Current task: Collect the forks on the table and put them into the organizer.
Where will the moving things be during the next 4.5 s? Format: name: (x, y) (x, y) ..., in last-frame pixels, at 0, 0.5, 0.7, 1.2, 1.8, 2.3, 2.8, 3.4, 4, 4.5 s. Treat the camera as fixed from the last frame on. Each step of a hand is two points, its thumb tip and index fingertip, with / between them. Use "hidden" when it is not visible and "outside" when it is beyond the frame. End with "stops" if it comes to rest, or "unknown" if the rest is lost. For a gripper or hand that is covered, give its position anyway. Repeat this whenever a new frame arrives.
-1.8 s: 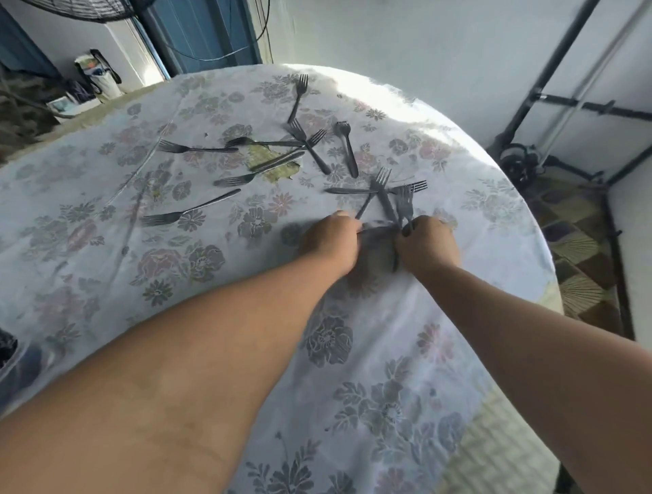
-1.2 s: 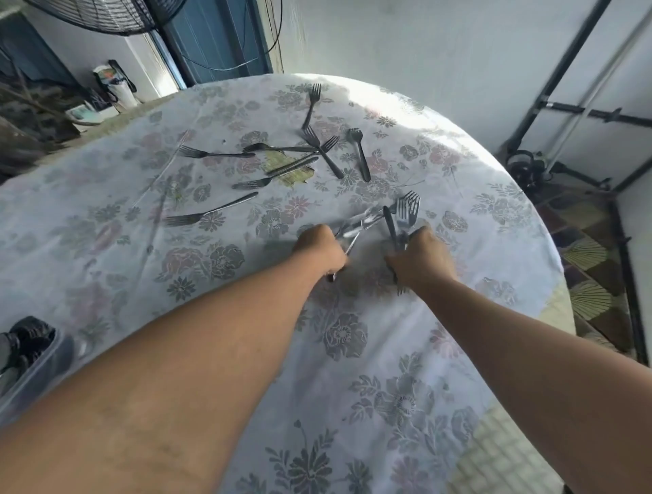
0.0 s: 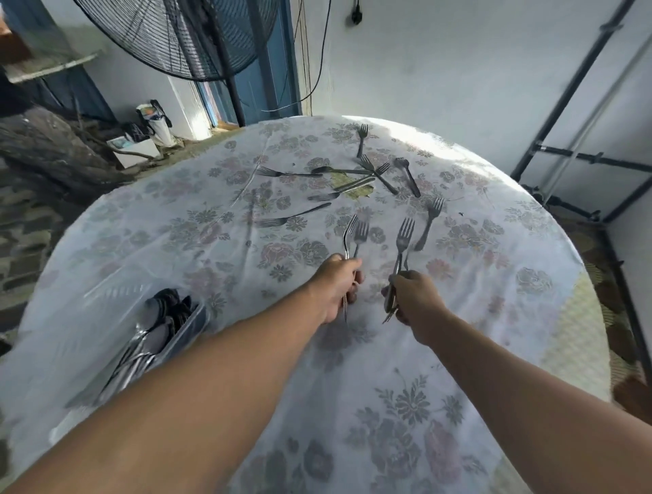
metal fork: (346, 255) (279, 296) (253, 302) (209, 348) hidden hidden hidden hidden hidden hidden
metal fork: (398, 260) (332, 282) (314, 296) (245, 347) hidden hidden hidden hidden hidden hidden
metal fork: (357, 252) (301, 286) (274, 291) (240, 337) hidden hidden hidden hidden hidden hidden
metal fork: (395, 290) (322, 313) (306, 330) hidden hidden hidden hidden hidden hidden hidden
left hand: (356, 264)/(355, 267) (288, 308)/(292, 312) (260, 323)/(268, 322) (207, 363)/(212, 359) (171, 396)/(178, 401) (197, 373)/(203, 368) (177, 377)/(217, 358) (203, 393)/(210, 384) (168, 367)/(185, 353) (200, 355)/(201, 373)
right hand: (396, 281)/(388, 288) (318, 301)/(315, 309) (302, 315)/(301, 322) (230, 359)/(232, 370) (238, 409)/(234, 412) (242, 364)/(248, 383) (237, 389)/(243, 372) (233, 385)/(233, 390) (248, 357)/(236, 394) (217, 398)/(217, 419)

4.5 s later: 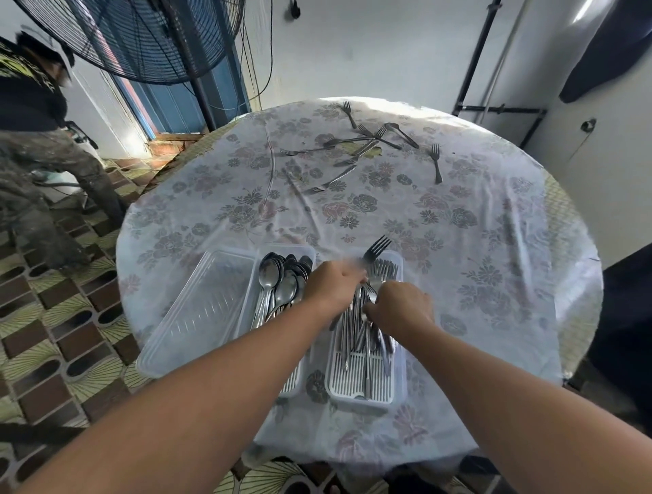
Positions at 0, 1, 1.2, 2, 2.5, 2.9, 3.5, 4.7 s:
left hand: (362, 268)/(364, 283) (366, 314)/(354, 303) (359, 311)/(354, 292) (356, 301)/(351, 286) (365, 313)/(365, 280) (362, 305)/(365, 276) (419, 231)/(414, 234) (451, 169)/(450, 171)
right hand: (371, 306)/(385, 313) (381, 285)/(385, 270) (380, 294)/(381, 272) (373, 284)/(374, 299) (365, 291)/(369, 285) (372, 290)/(373, 275) (418, 234)/(414, 235) (459, 162)/(452, 165)

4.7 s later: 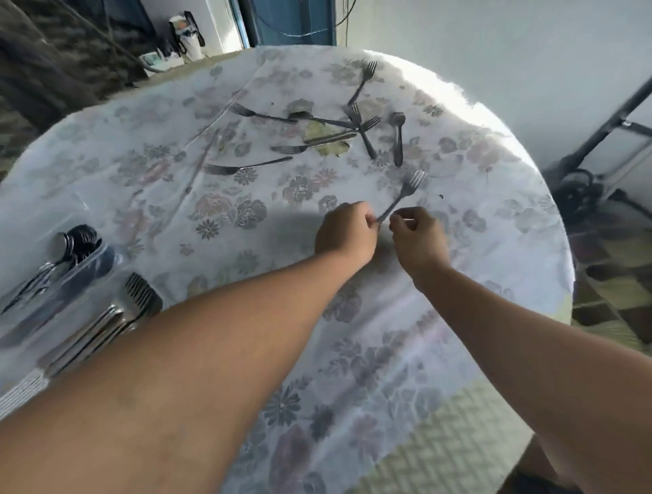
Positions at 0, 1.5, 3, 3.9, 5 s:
metal fork: (398, 200) (325, 137) (262, 182) (259, 186) (254, 215)
metal fork: (398, 139) (401, 130) (330, 145) (303, 155) (291, 199)
metal fork: (363, 132) (363, 132) (326, 141) (306, 151) (296, 189)
metal fork: (248, 165) (248, 165) (269, 173) (261, 175) (261, 210)
metal fork: (313, 145) (313, 145) (313, 145) (304, 160) hidden
left hand: (375, 222)/(374, 224) (336, 175)/(341, 165) (281, 178)/(270, 166) (268, 189)/(257, 198) (257, 212)/(266, 212)
right hand: (398, 216)/(394, 216) (393, 147)/(411, 134) (332, 149)/(340, 143) (319, 157)/(326, 155) (292, 195)/(290, 207)

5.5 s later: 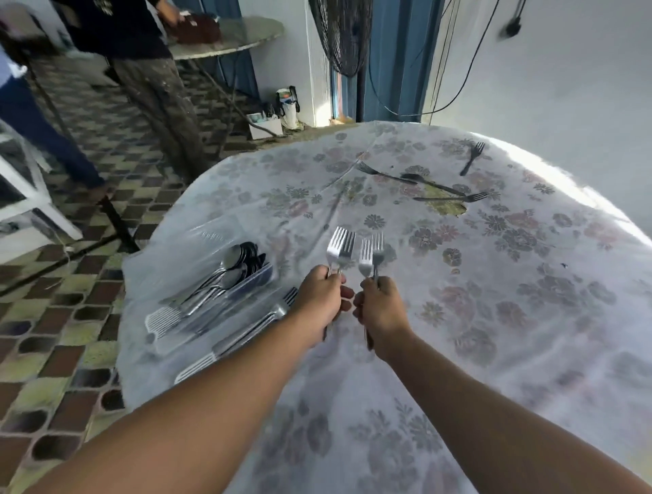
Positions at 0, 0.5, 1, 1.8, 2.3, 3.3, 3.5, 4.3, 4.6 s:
metal fork: (330, 267) (293, 302) hidden hidden hidden hidden hidden hidden hidden
metal fork: (367, 277) (316, 308) hidden hidden hidden hidden hidden hidden hidden
metal fork: (377, 271) (326, 295) hidden hidden hidden hidden hidden hidden hidden
metal fork: (339, 268) (281, 289) hidden hidden hidden hidden hidden hidden hidden
left hand: (335, 274)/(344, 282) (297, 294)/(299, 297) (254, 325)/(253, 325) (260, 304)/(247, 314) (254, 325)/(245, 323) (251, 349)/(275, 326) (256, 340)/(274, 316) (254, 357)/(274, 332) (246, 359)/(262, 337)
right hand: (370, 283)/(363, 289) (319, 303)/(313, 316) (262, 331)/(258, 340) (250, 345)/(269, 334) (240, 342)/(259, 327) (269, 352)/(267, 337) (264, 325)/(273, 328) (293, 326)/(300, 318) (287, 326)/(296, 320)

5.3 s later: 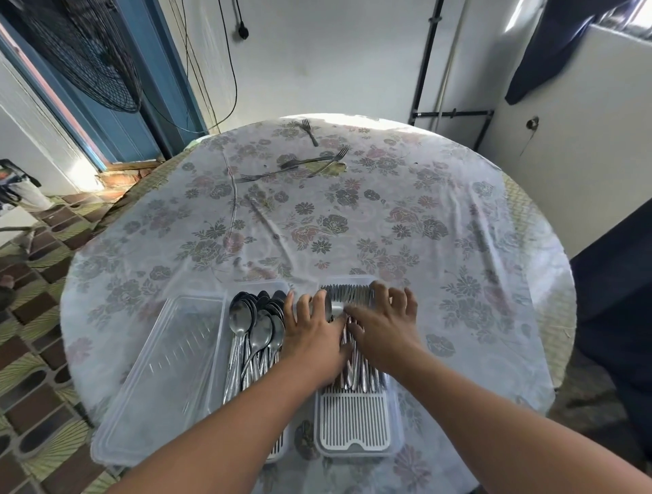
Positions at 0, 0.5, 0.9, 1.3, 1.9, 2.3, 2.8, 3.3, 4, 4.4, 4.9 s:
metal fork: (266, 174) (266, 174) (266, 174) (266, 174) (266, 174) (266, 174) (266, 174) (266, 174) (259, 179) (259, 176) (263, 157)
metal fork: (329, 163) (329, 163) (329, 163) (329, 163) (329, 163) (329, 163) (329, 163) (329, 163) (329, 163) (330, 161) (315, 168)
left hand: (353, 337)/(348, 302) (331, 303)/(327, 295) (262, 294)/(265, 296) (102, 295)/(106, 298) (98, 235)/(107, 230) (165, 188)/(170, 192) (197, 155)/(201, 158) (241, 166)/(236, 165) (260, 157)/(253, 157) (258, 169)/(261, 170) (261, 152)/(265, 155)
right hand: (350, 320)/(345, 303) (344, 300)/(345, 286) (295, 292)/(294, 284) (145, 288)/(150, 290) (141, 236)/(149, 237) (193, 198)/(199, 203) (207, 168)/(218, 174) (242, 163)/(251, 165) (275, 170)/(286, 174) (309, 164)/(322, 163) (307, 166)/(312, 172)

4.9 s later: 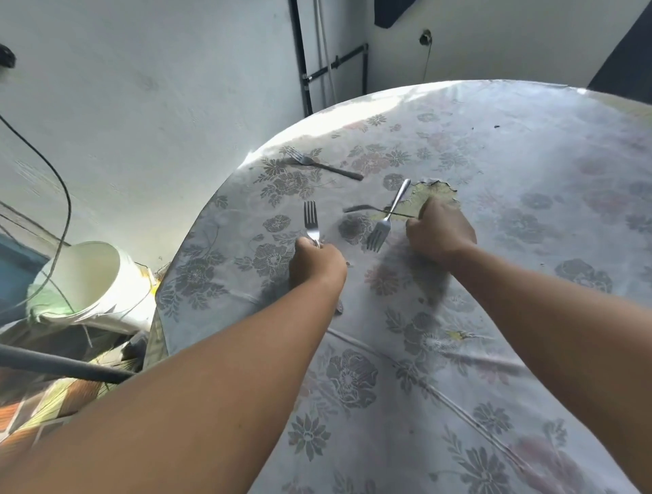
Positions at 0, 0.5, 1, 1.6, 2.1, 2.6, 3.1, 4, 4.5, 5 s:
metal fork: (320, 253) (318, 213) (337, 200) (356, 187) (336, 207) (352, 278) outside outside outside outside
metal fork: (392, 213) (379, 213) (400, 213) (413, 202) (403, 223) (400, 265) (479, 363) outside outside outside
metal fork: (389, 214) (395, 218) (403, 213) (412, 201) (402, 224) (400, 265) (491, 402) outside outside outside
metal fork: (327, 167) (327, 167) (325, 167) (374, 186) (352, 211) (352, 266) (380, 375) outside outside outside
left hand: (318, 248)/(318, 247) (320, 217)/(336, 216) (365, 195)/(358, 171) (352, 200)/(348, 194) (324, 238)/(326, 235) (355, 294)/(356, 295) (415, 457)/(430, 475) outside outside outside
right hand: (417, 220)/(423, 223) (402, 223)/(403, 219) (413, 216)/(411, 226) (425, 211)/(422, 221) (418, 233)/(412, 235) (420, 276)/(410, 290) (510, 420)/(487, 422) outside outside outside

